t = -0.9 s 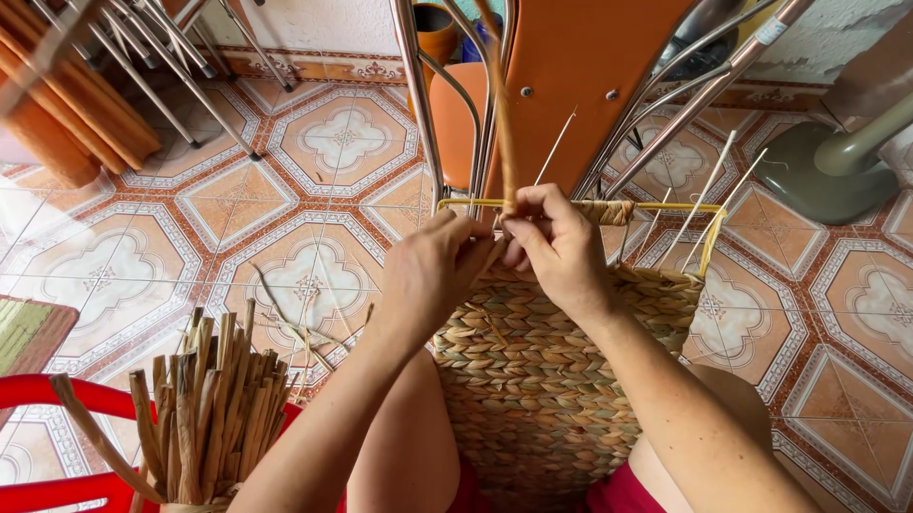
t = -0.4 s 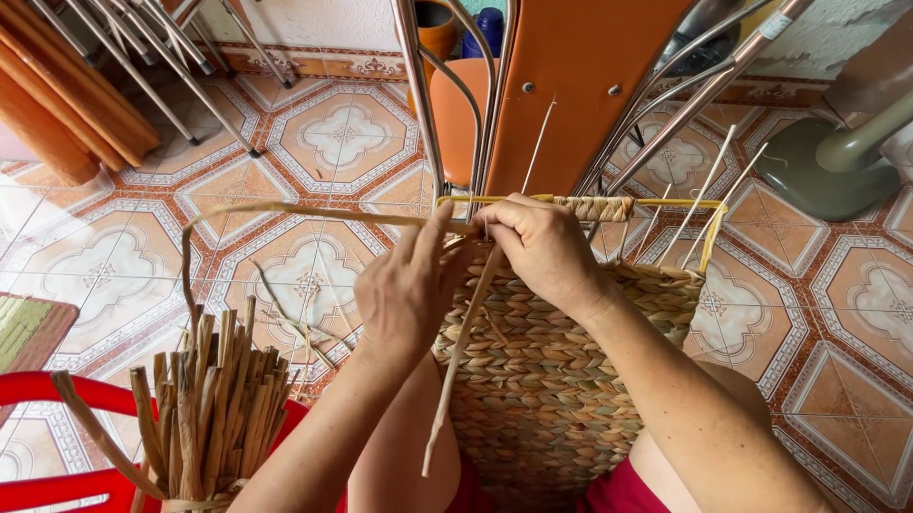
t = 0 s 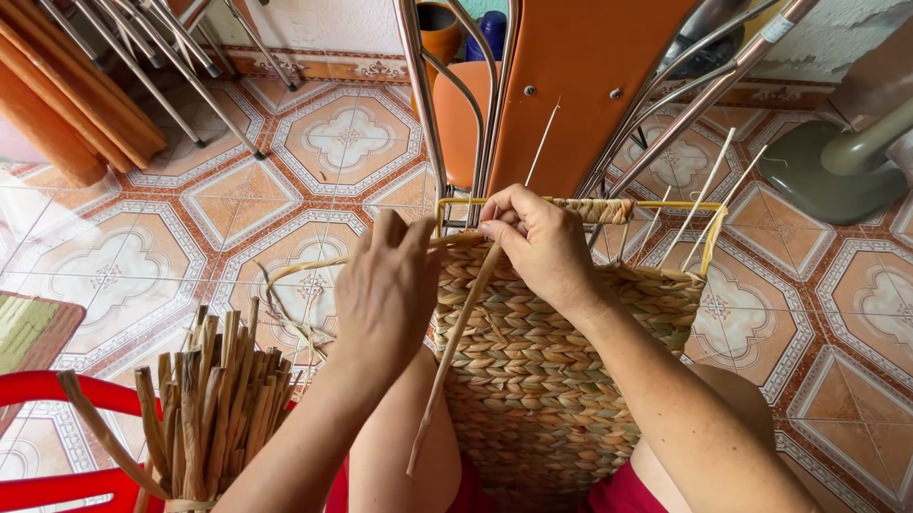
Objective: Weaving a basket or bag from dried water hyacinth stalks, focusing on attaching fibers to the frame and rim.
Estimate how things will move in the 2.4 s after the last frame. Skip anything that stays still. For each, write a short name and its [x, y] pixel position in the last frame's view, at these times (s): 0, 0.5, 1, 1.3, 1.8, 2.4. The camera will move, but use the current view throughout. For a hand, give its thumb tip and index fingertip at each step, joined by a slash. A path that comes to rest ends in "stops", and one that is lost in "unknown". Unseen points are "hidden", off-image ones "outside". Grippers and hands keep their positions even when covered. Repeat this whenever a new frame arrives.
long dried water hyacinth strand: [321, 264] [270, 293] [307, 267] [328, 253] [403, 258] hidden
short dried water hyacinth stalk: [452, 349] [310, 264] [403, 163] [450, 198] [396, 235] [307, 250]
left hand: [453, 260]/[433, 237] [453, 249]/[435, 237] [459, 231]/[461, 216] [462, 243]/[460, 229] [405, 228]/[388, 222] [441, 233]/[422, 227]
right hand: [483, 223]/[488, 218] [468, 244]/[461, 227] [476, 219]/[479, 211] [479, 219]/[477, 210] [471, 206]/[478, 205] [446, 235]/[446, 221]

